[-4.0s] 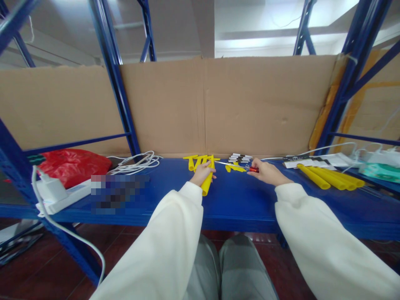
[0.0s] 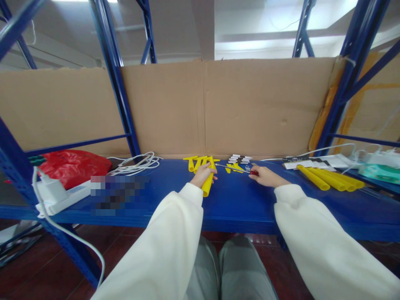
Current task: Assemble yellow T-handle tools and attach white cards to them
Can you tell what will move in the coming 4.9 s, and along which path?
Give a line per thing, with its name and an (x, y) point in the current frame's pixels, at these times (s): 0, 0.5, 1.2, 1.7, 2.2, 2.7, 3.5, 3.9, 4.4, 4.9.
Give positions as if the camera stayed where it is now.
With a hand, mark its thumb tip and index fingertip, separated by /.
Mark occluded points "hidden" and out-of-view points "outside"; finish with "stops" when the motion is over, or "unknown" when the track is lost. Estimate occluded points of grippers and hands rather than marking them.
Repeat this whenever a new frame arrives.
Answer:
yellow T-handle tool: (209, 178) (208, 178) (209, 179) (219, 184) stops
red-handled screwdriver: (248, 172) (254, 175) (256, 175) (256, 174) (259, 175) (260, 175) (253, 175) stops
white card with black strip: hidden hidden hidden hidden hidden hidden hidden (241, 156) (239, 157) (247, 143)
left hand: (217, 172)/(211, 163) (215, 171)/(215, 168) (216, 170)/(218, 170) (221, 176)/(219, 166) (222, 175)/(223, 172) (223, 175)/(226, 174) (217, 170)/(222, 170) (213, 169)/(217, 169) stops
right hand: (249, 175)/(249, 176) (256, 177)/(254, 177) (259, 176)/(254, 175) (258, 176)/(253, 175) (265, 177)/(259, 175) (267, 175)/(260, 174) (256, 164)/(253, 161) (247, 156)/(251, 157) (243, 158)/(248, 157) (250, 147)/(256, 145)

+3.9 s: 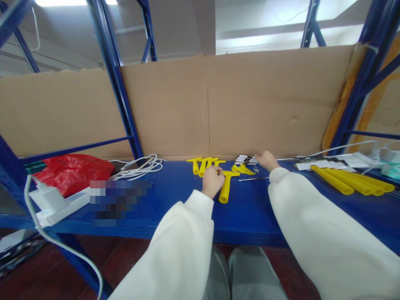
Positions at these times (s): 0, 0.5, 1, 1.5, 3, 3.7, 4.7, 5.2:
yellow T-handle tool: (226, 186) (226, 186) (226, 186) (225, 186) (215, 170) (237, 178) (249, 192) (246, 187)
white card with black strip: (248, 157) (246, 157) (255, 143) (250, 150) (229, 171) (228, 169) (231, 169) (226, 170)
left hand: (219, 172)/(224, 171) (220, 171)/(225, 169) (221, 172)/(224, 173) (231, 180)/(227, 183) (216, 162)/(215, 159) (216, 163)/(214, 158) (229, 169)/(226, 167) unknown
right hand: (255, 157)/(258, 157) (251, 158)/(256, 157) (258, 147)/(264, 145) (258, 155)/(258, 153) (235, 167)/(236, 168) (237, 166)/(239, 167) (241, 163)/(243, 164) (233, 165)/(241, 167)

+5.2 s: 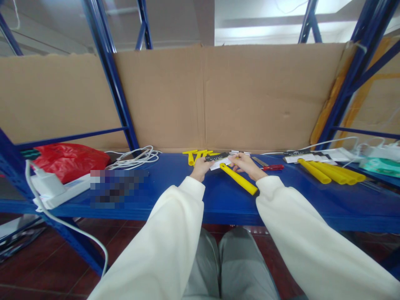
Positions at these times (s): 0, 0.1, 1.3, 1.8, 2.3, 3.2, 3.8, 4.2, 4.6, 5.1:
yellow T-handle tool: (236, 177) (237, 178) (242, 179) (272, 162) (308, 171) (309, 167) (305, 169) stops
white card with black strip: (219, 161) (218, 161) (221, 158) (260, 134) (296, 152) (299, 154) (291, 154) stops
right hand: (226, 157)/(233, 159) (222, 163)/(229, 161) (221, 169)/(218, 167) (259, 146)/(254, 144) (296, 162)/(290, 161) (277, 154)/(274, 151) (258, 159)/(253, 159) stops

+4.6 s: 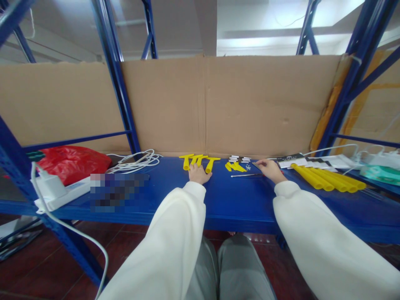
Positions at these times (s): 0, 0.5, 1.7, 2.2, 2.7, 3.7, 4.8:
yellow T-handle tool: (210, 165) (211, 164) (210, 169) (208, 173) (207, 175) (210, 176) (212, 173)
flat metal blade: (258, 166) (258, 166) (258, 166) (258, 166) (259, 167) (260, 167) (226, 166)
left hand: (211, 172)/(203, 166) (214, 173)/(214, 169) (206, 173)/(210, 163) (207, 176)/(210, 169) (208, 177)/(215, 172) (214, 177)/(220, 171) (215, 174)/(221, 168)
right hand: (259, 164)/(253, 164) (257, 164)/(253, 165) (257, 165)/(254, 166) (258, 165)/(253, 165) (262, 168)/(256, 167) (257, 166)/(265, 170) (229, 172)/(234, 170)

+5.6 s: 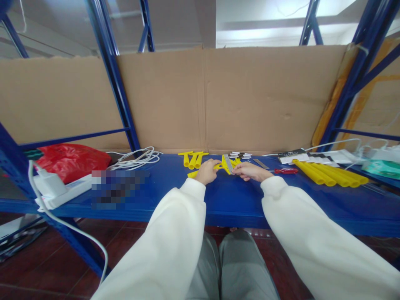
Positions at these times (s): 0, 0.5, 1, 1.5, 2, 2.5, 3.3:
flat metal blade: (229, 163) (232, 165) (232, 169) (236, 172) (235, 168) (227, 173) (227, 173)
left hand: (216, 169)/(221, 163) (218, 170)/(224, 164) (221, 173)/(229, 169) (224, 175)/(234, 173) (222, 172)/(231, 167) (217, 176)/(225, 172) (215, 176)/(224, 175)
right hand: (228, 173)/(233, 172) (226, 169)/(235, 170) (226, 172)/(234, 173) (228, 162)/(235, 167) (232, 159)/(236, 164) (246, 155)/(244, 157) (240, 167)/(239, 167)

